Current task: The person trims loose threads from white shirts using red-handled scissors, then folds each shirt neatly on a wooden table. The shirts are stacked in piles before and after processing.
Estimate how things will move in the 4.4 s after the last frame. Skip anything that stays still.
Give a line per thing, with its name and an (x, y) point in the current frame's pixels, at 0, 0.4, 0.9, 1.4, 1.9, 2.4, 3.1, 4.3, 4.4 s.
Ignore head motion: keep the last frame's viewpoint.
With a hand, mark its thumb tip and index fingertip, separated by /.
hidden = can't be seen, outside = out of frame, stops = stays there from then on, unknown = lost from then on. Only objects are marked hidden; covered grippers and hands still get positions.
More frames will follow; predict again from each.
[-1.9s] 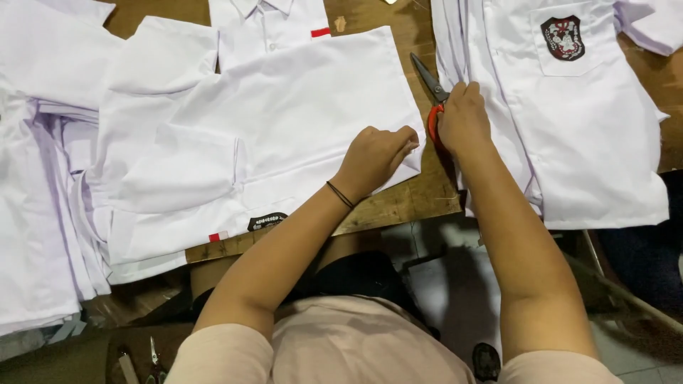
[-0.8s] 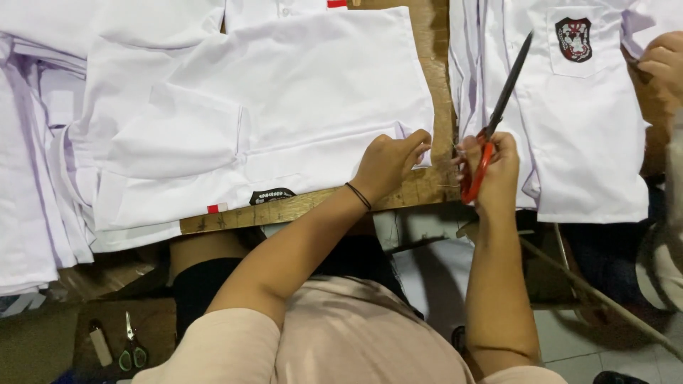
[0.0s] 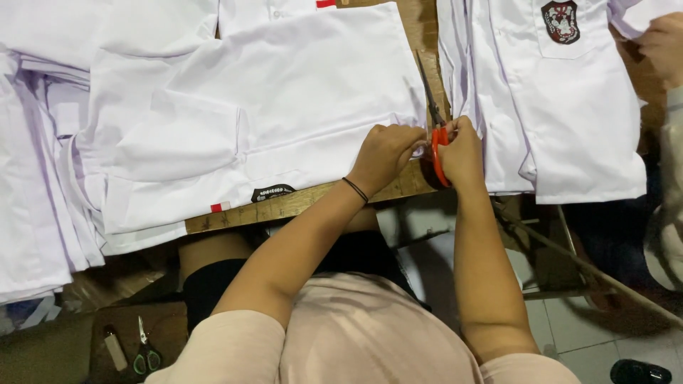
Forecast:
red-handled scissors: (438, 122) (462, 116) (447, 134) (490, 169) (494, 167) (490, 159) (488, 152) (516, 140) (524, 134)
left hand: (421, 141)/(424, 136) (427, 142)/(426, 138) (417, 135)/(415, 131) (418, 131)/(413, 134) (420, 130)/(415, 133) (424, 131)/(413, 134) (425, 134)/(421, 133) (414, 125)/(410, 123) (412, 124)/(411, 125)
right hand: (428, 140)/(444, 135) (429, 139)/(454, 132) (428, 152)/(449, 146) (489, 188)/(511, 166) (504, 186)/(522, 168) (501, 175)/(516, 160) (507, 161)/(514, 152) (506, 169)/(552, 138) (527, 154)/(558, 129)

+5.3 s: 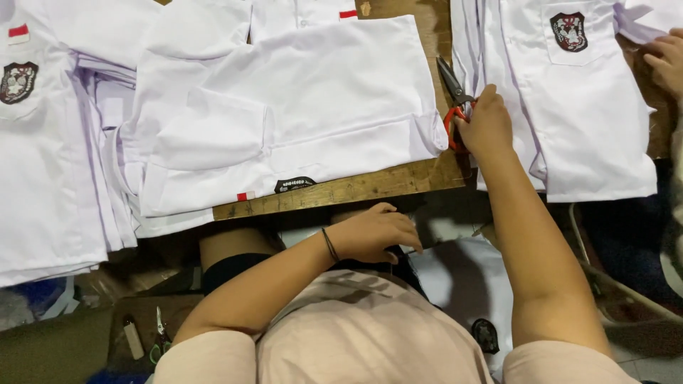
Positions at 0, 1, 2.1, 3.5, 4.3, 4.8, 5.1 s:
red-handled scissors: (461, 102) (462, 98) (437, 31) (425, 29) stops
left hand: (397, 263)/(419, 251) (228, 190)/(223, 170) (223, 189)/(222, 173) (217, 181)/(197, 151) (259, 159)/(239, 133) (199, 157)/(170, 131) (265, 156)/(257, 120)
right hand: (457, 124)/(491, 93) (463, 126)/(476, 117) (441, 53)/(448, 34) (405, 139)/(419, 111) (311, 157)/(316, 128) (398, 136)/(412, 104) (285, 162)/(292, 132)

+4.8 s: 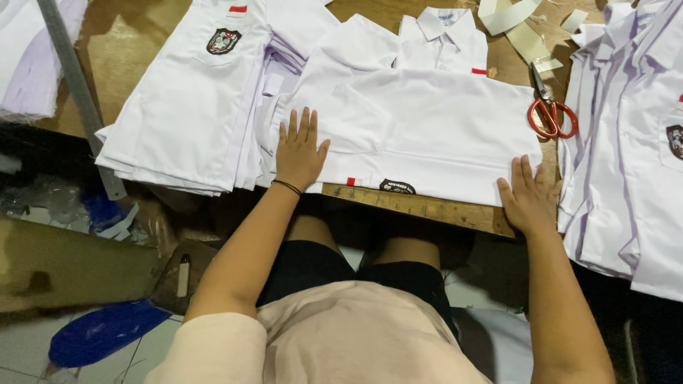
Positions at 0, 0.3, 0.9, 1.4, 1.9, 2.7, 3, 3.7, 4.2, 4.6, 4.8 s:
left hand: (327, 140)/(314, 112) (388, 155)/(391, 126) (344, 156)/(331, 126) (322, 166)/(328, 136) (324, 190)/(332, 170) (272, 174)/(277, 164) (271, 169)/(276, 166) (327, 168)/(335, 159) (350, 178)/(348, 154) (351, 177)/(347, 153) (340, 152)/(335, 137)
right hand: (501, 180)/(518, 158) (403, 166)/(411, 145) (480, 176)/(492, 160) (470, 184)/(482, 160) (431, 203)/(426, 183) (463, 205)/(466, 195) (468, 200)/(469, 197) (416, 160)/(416, 155) (362, 115)/(371, 113) (361, 129)/(363, 123) (358, 152)/(352, 144)

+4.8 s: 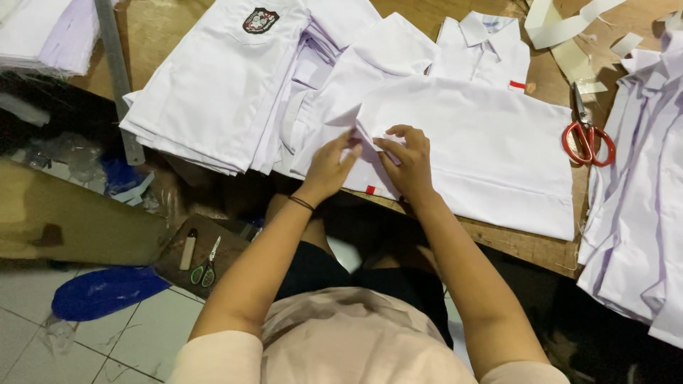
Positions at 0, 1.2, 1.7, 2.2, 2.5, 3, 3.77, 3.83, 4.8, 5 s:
left hand: (364, 148)/(359, 132) (344, 126)/(336, 108) (380, 171)/(386, 155) (380, 160)/(385, 153) (380, 160)/(383, 159) (381, 173)/(387, 162) (389, 175)/(388, 164) (390, 175)/(388, 164) (392, 174)/(390, 167) (390, 164)/(391, 160)
right hand: (381, 150)/(376, 141) (404, 160)/(405, 167) (385, 175)/(388, 162) (392, 168)/(395, 163) (391, 171)/(391, 165) (390, 170)/(392, 168) (404, 165)/(401, 153) (401, 170)/(398, 152) (404, 158)/(403, 156) (392, 172)/(393, 159)

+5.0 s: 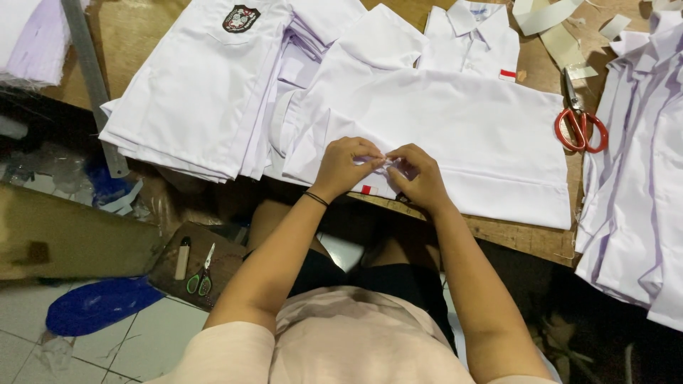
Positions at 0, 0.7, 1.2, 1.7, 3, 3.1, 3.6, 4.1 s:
red-handled scissors: (575, 112) (575, 112) (575, 112) (586, 127) (515, 118) (495, 139) (477, 185) (458, 214)
white short-sleeved shirt with badge: (425, 132) (433, 131) (440, 130) (483, 152) (492, 131) (475, 134) (437, 127) (427, 131)
left hand: (384, 163)/(384, 159) (381, 167)/(378, 165) (384, 168)/(380, 167) (491, 175)/(494, 167) (493, 168)/(508, 157) (431, 173)/(447, 167) (374, 171)/(385, 166) (382, 171)/(383, 171)
right hand: (386, 171)/(387, 158) (389, 161)/(390, 161) (460, 142)/(459, 137) (581, 145)/(594, 139) (531, 155)/(548, 123) (496, 181)/(510, 150) (454, 207)/(482, 193) (457, 225)/(455, 226)

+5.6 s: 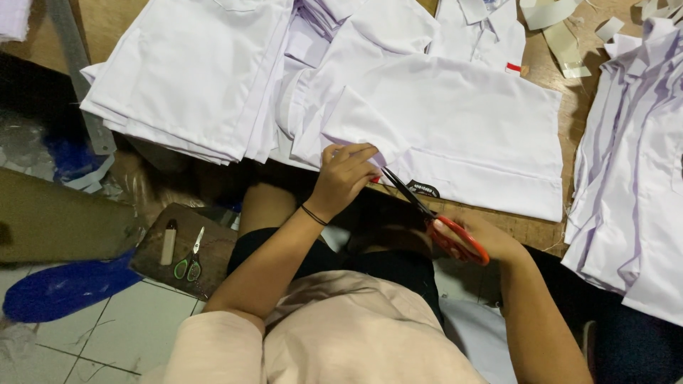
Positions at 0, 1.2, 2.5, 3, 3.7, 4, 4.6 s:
red-handled scissors: (430, 214) (426, 215) (418, 212) (466, 226) (468, 213) (545, 169) (580, 129)
left hand: (379, 173)/(377, 172) (378, 171)/(375, 171) (376, 173)/(377, 157) (366, 164)/(362, 166) (360, 181)/(355, 182) (340, 199)/(321, 211) (346, 199)/(354, 188)
right hand: (430, 222)/(443, 246) (428, 221)/(436, 251) (424, 211)/(432, 251) (470, 232)/(466, 247) (467, 224)/(456, 228) (537, 180)/(536, 188) (570, 138)/(589, 144)

